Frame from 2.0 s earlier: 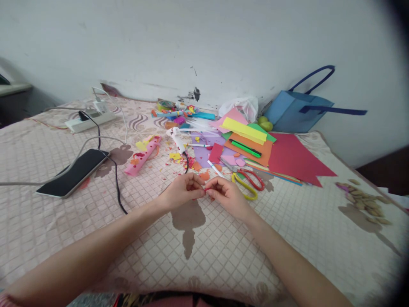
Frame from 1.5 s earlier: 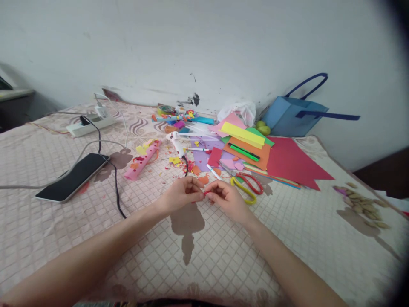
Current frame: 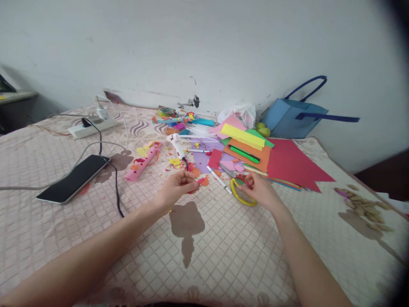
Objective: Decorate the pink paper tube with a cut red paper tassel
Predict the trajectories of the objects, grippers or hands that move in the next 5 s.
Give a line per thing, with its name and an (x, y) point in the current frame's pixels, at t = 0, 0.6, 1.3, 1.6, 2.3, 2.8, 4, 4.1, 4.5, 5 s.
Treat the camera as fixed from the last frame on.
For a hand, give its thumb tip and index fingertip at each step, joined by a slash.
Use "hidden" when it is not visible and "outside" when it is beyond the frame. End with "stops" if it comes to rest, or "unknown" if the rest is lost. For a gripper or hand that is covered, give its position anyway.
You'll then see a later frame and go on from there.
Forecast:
small red paper tassel: (199, 183) (206, 196) (206, 192) (201, 185) (194, 172) (190, 167) (189, 170) stops
scissors with yellow and red handles: (239, 185) (239, 185) (239, 185) (239, 184) (229, 182) (213, 193) (214, 198) stops
left hand: (202, 184)/(196, 180) (208, 197)/(205, 189) (207, 194)/(203, 188) (203, 187)/(198, 182) (194, 174)/(190, 169) (189, 168)/(186, 163) (193, 172)/(188, 165) (192, 171)/(189, 166) (194, 174)/(189, 168) (195, 174)/(190, 167)
right hand: (238, 185)/(245, 180) (208, 192)/(210, 197) (218, 184)/(220, 189) (239, 188)/(248, 183) (230, 191)/(226, 188) (220, 204)/(216, 208) (219, 214)/(218, 210) (218, 214)/(218, 210) (216, 208)/(217, 210) (217, 210)/(221, 212)

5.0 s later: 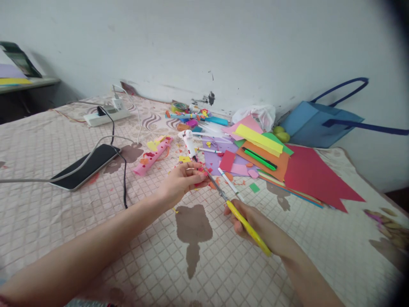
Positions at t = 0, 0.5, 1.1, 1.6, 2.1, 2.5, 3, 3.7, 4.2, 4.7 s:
small red paper tassel: (204, 173) (203, 174) (201, 172) (201, 172) (204, 174) (210, 182) (210, 182) (202, 170) (199, 166) (202, 173)
scissors with yellow and red handles: (233, 208) (230, 207) (255, 194) (260, 195) stops
thin red paper strip: hidden hidden hidden hidden (219, 161) (214, 179) (213, 187) (211, 197) (215, 197) (223, 183)
left hand: (208, 176)/(203, 168) (207, 176)/(202, 167) (205, 172)/(199, 167) (203, 171)/(198, 168) (207, 176)/(203, 172) (212, 184)/(207, 179) (211, 181)/(206, 172) (204, 170)/(199, 164) (201, 167)/(197, 162) (205, 173)/(201, 168)
right hand: (228, 219)/(232, 221) (226, 213)/(230, 218) (254, 182)/(253, 178) (214, 142)/(215, 139) (218, 153)/(222, 157) (215, 175)/(218, 179) (215, 192)/(213, 193) (214, 199)/(213, 195) (217, 196)/(216, 196) (227, 180)/(228, 181)

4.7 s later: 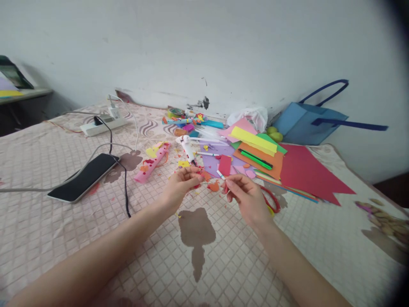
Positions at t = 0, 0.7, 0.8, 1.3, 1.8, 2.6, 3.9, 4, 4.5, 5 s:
small red paper tassel: (202, 177) (202, 178) (202, 178) (210, 187) (212, 187) (213, 188) (212, 187) (212, 187) (211, 190) (213, 191)
thin red paper strip: (223, 185) (218, 185) (221, 184) (219, 184) (215, 187) stops
left hand: (205, 177)/(200, 172) (206, 179)/(201, 173) (205, 178)/(200, 172) (213, 188)/(208, 182) (213, 188)/(209, 182) (213, 189)/(209, 184) stops
right hand: (227, 182)/(227, 183) (222, 189)/(222, 183) (223, 186)/(224, 182) (224, 185)/(220, 182) (221, 191)/(211, 185) (219, 187)/(212, 183) (217, 188)/(213, 182) (218, 187)/(214, 182) (215, 186)/(214, 190) (216, 186)/(216, 191)

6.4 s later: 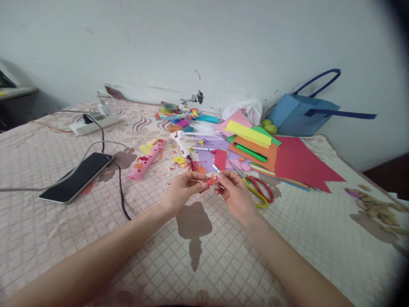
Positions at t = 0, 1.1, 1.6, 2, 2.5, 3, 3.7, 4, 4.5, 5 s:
small red paper tassel: (208, 183) hidden (200, 205) stops
thin red paper strip: (215, 179) hidden hidden hidden hidden hidden (207, 207) stops
left hand: (210, 185)/(208, 180) (205, 197)/(209, 199) (198, 202)/(201, 202) (196, 201)/(198, 205) (194, 196)/(198, 200) (195, 199)/(198, 200) (197, 201)/(199, 203) stops
right hand: (219, 175)/(220, 178) (213, 188)/(212, 191) (251, 192)/(257, 185) (251, 191)/(257, 187) (225, 181)/(217, 179) (215, 197)/(211, 201) (211, 206)/(210, 209) stops

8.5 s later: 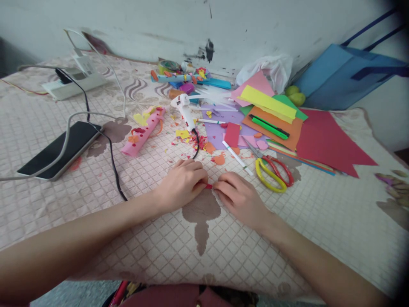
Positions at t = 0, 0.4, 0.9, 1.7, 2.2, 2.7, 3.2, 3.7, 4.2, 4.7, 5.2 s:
white hot glue gun: (183, 107) (183, 107) (183, 107) (183, 107) (183, 107) (183, 107) (183, 107) (180, 88) (284, 30) (279, 190) (250, 203)
right hand: (219, 190)/(213, 193) (220, 192)/(213, 195) (219, 193)/(211, 193) (220, 194)/(213, 196) (250, 174)/(245, 171) (263, 166)/(272, 164) (211, 135)/(213, 132) (179, 101)/(183, 106) (279, 53)/(256, 73) (261, 202)/(272, 224) (243, 217)/(237, 211)

